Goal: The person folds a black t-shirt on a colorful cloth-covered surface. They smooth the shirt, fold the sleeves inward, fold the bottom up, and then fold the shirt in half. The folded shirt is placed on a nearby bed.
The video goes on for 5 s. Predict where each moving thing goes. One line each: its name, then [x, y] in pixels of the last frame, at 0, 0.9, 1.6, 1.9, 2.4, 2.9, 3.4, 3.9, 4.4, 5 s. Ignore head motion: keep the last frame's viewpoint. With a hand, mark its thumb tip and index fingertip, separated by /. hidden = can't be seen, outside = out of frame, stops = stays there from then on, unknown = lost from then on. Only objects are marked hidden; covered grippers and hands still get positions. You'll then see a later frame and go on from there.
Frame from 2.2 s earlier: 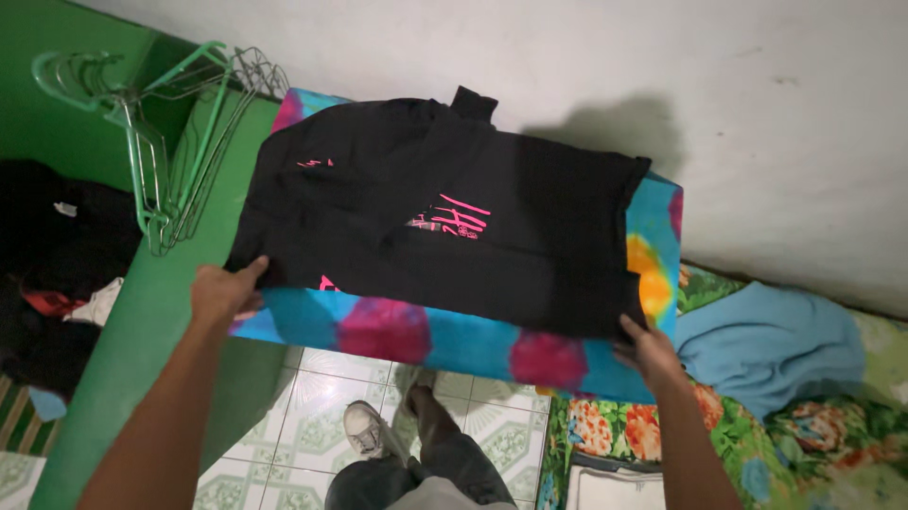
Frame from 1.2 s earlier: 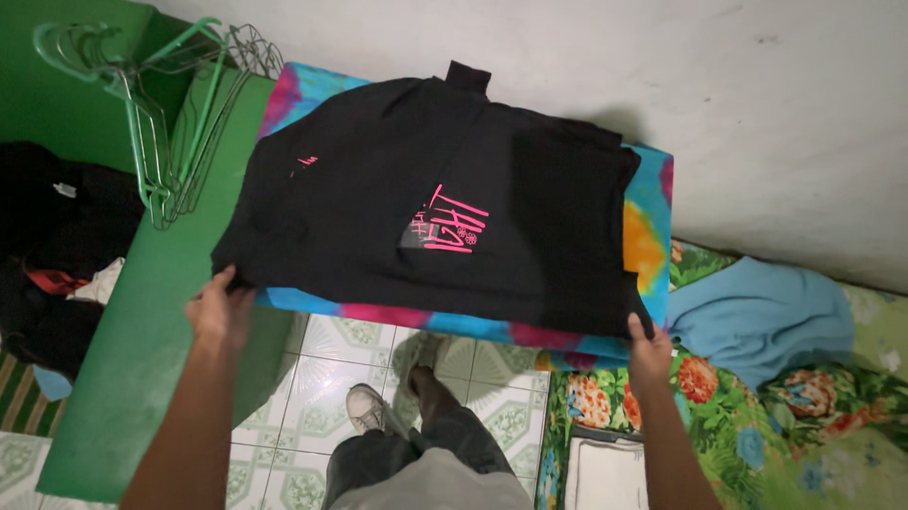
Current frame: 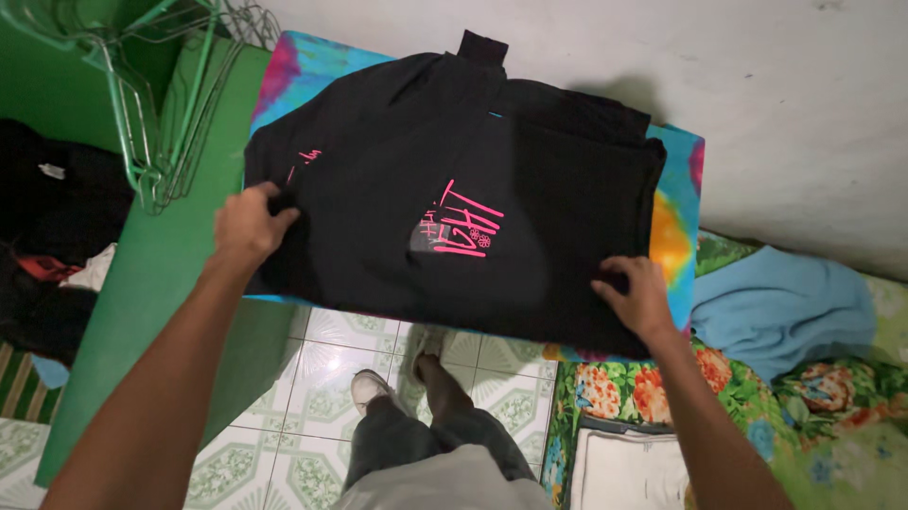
black long-sleeve shirt with pink print: [454, 205] [444, 213] [448, 215] [452, 210] [456, 204] [462, 198] [465, 198] [448, 194] [452, 206] [425, 201]
left hand: [296, 215]/[277, 195] [236, 275]/[226, 268] [212, 254]/[215, 258] [201, 267]/[201, 261] [434, 258]/[441, 239] [454, 242]/[449, 238] [496, 294]/[503, 252] [315, 246]/[290, 195] [261, 264]/[249, 217] [267, 186]/[265, 200]
right hand: [598, 286]/[608, 265] [636, 319]/[665, 314] [665, 335]/[666, 336] [661, 329]/[664, 328] [555, 282]/[567, 259] [603, 266]/[609, 260] [500, 287]/[517, 253] [635, 293]/[671, 266] [547, 287]/[570, 249] [500, 56]/[508, 61]

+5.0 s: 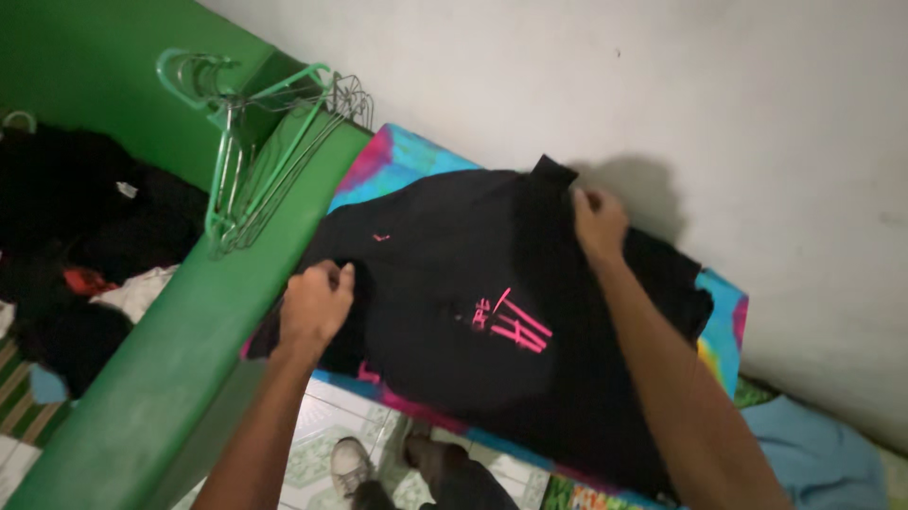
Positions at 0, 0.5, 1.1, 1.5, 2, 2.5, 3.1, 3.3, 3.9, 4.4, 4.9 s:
black long-sleeve shirt with pink print: [490, 312] [479, 307] [504, 315] [514, 329] [514, 317] [523, 326] [515, 308] [519, 308] [519, 304] [539, 310] [528, 297]
left hand: [349, 272]/[341, 281] [364, 278]/[345, 281] [356, 329]/[352, 297] [340, 269]/[349, 295] [316, 306]/[303, 309] [313, 355]/[307, 330] [295, 318]/[301, 324] [320, 325]/[296, 328] [415, 343]/[398, 323] [509, 381]/[520, 334] [443, 356]/[446, 299]
right hand: [580, 193]/[584, 195] [547, 171]/[551, 178] [841, 147]/[831, 138] [898, 285]/[895, 302] [752, 424]/[754, 389] [762, 393]/[772, 374] [724, 434]/[732, 440] [721, 443]/[727, 446] [685, 442]/[700, 450] [641, 409]/[670, 398] [623, 398]/[655, 368]

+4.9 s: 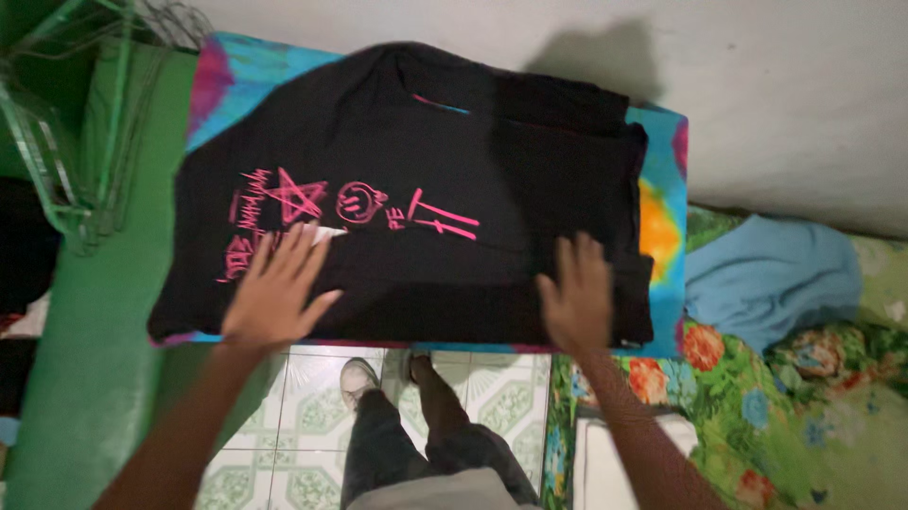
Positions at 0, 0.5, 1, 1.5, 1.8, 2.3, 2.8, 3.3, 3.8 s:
black long-sleeve shirt with pink print: [411, 205] [410, 219] [424, 218] [432, 247] [438, 251] [434, 237] stops
left hand: [336, 294]/[318, 234] [230, 301]/[144, 267] [233, 312]/[198, 297] [200, 323]/[192, 296] [207, 286]/[184, 275] [299, 124]/[270, 111] [285, 89]/[275, 89] [272, 89]/[265, 93] [267, 88]/[259, 93]
right hand: [541, 279]/[567, 239] [618, 302]/[660, 298] [617, 308]/[623, 303] [665, 346]/[661, 342] [635, 340]/[638, 335] [624, 197]/[633, 163] [644, 180]/[638, 187] [626, 205]/[628, 183] [667, 212]/[667, 200]

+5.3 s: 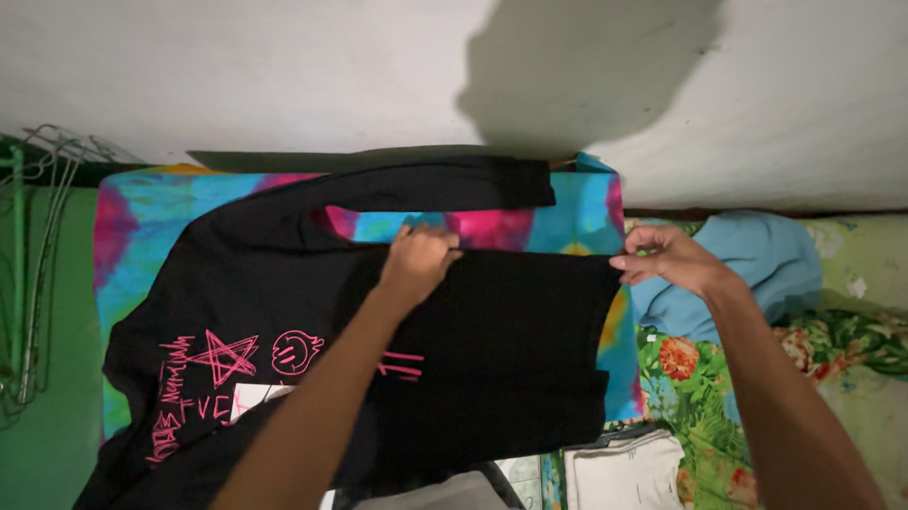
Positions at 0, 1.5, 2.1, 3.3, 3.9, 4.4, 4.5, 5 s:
black long-sleeve shirt with pink print: [376, 347] [384, 350] [366, 349] [368, 344] [377, 343] [387, 338] [383, 332] [377, 326]
left hand: [460, 254]/[453, 249] [459, 247]/[446, 247] [306, 217]/[298, 193] [142, 393]/[100, 385] [162, 488]/[138, 451] [153, 452]/[126, 428] [134, 397]/[86, 375] [264, 190]/[242, 158]
right hand: [616, 262]/[633, 258] [530, 272]/[540, 258] [563, 241]/[584, 251] [596, 315]/[612, 306] [593, 403]/[598, 374] [600, 381]/[610, 361] [601, 361]/[621, 335] [575, 253]/[585, 230]

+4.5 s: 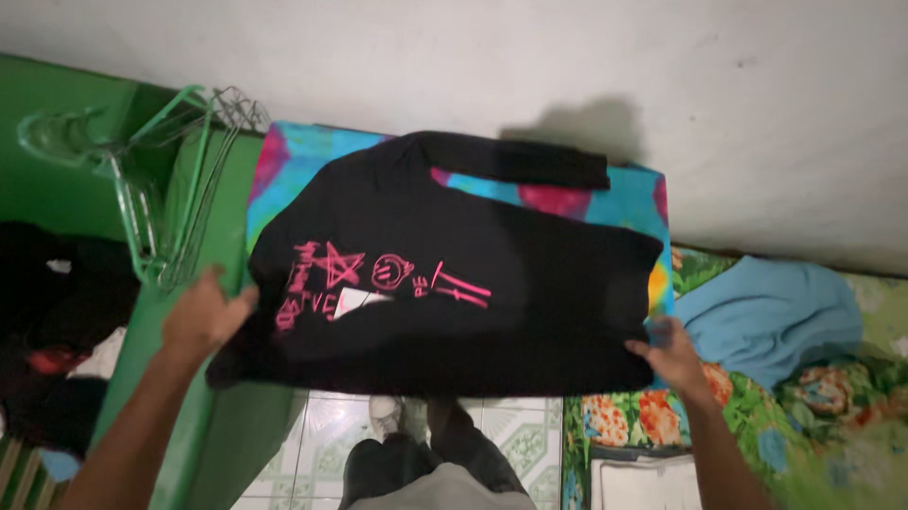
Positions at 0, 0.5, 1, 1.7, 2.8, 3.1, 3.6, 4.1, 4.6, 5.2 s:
black long-sleeve shirt with pink print: [447, 280] [441, 277] [447, 255] [441, 264] [486, 279] [491, 280] [488, 271] [491, 269] [487, 269] [494, 275]
left hand: [254, 294]/[221, 273] [373, 152]/[359, 127] [329, 125]/[324, 123] [466, 166]/[469, 154] [622, 221]/[620, 213] [629, 216]/[628, 216] [604, 249]/[604, 226] [602, 212]/[601, 210] [631, 196]/[631, 190] [653, 177]/[638, 186]
right hand: [632, 341]/[652, 322] [617, 244]/[627, 226] [633, 201]/[643, 203] [633, 216]/[641, 226] [635, 350]/[630, 349] [639, 365]/[630, 380] [642, 381]/[633, 393] [639, 394]/[632, 400] [628, 397]/[643, 407] [636, 332]/[639, 336]

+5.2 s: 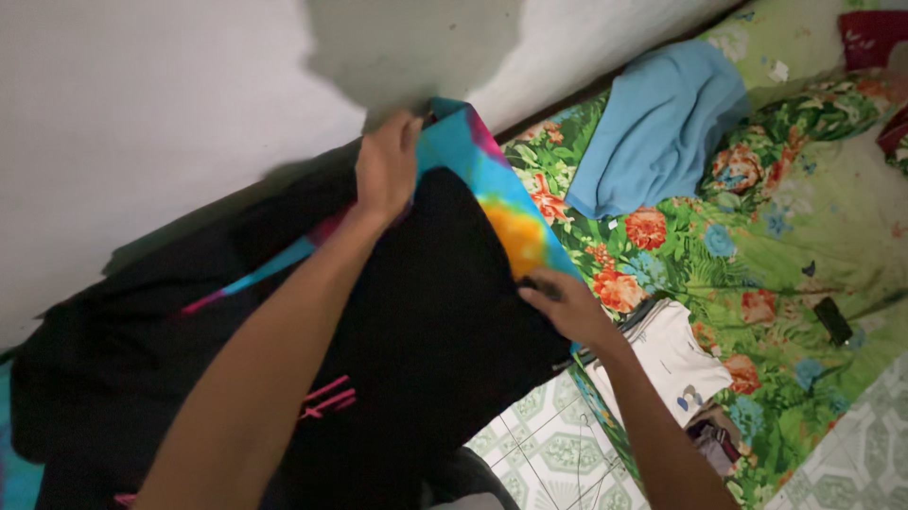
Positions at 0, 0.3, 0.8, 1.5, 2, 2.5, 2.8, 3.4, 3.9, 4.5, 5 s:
black long-sleeve shirt with pink print: [329, 361] [301, 372] [293, 369] [284, 369] [275, 372] [275, 402] [294, 404] [303, 394] [294, 403] [296, 404] [274, 411]
left hand: [421, 124]/[419, 139] [373, 181]/[366, 189] [90, 354]/[22, 343] [60, 327]/[39, 331] [33, 335]/[27, 331] outside/[17, 448] [92, 454]/[81, 494] [74, 387]/[69, 393] [80, 455]/[46, 462] [98, 425]/[81, 421] [8, 432]/outside
right hand: [522, 294]/[530, 290] [511, 250]/[521, 234] [407, 212]/[404, 193] [397, 203]/[414, 180] [400, 199]/[405, 190] [432, 229]/[429, 219] [444, 259]/[434, 249] [421, 258]/[427, 231] [439, 260]/[459, 252] [409, 239]/[413, 226] [384, 225]/[385, 195]

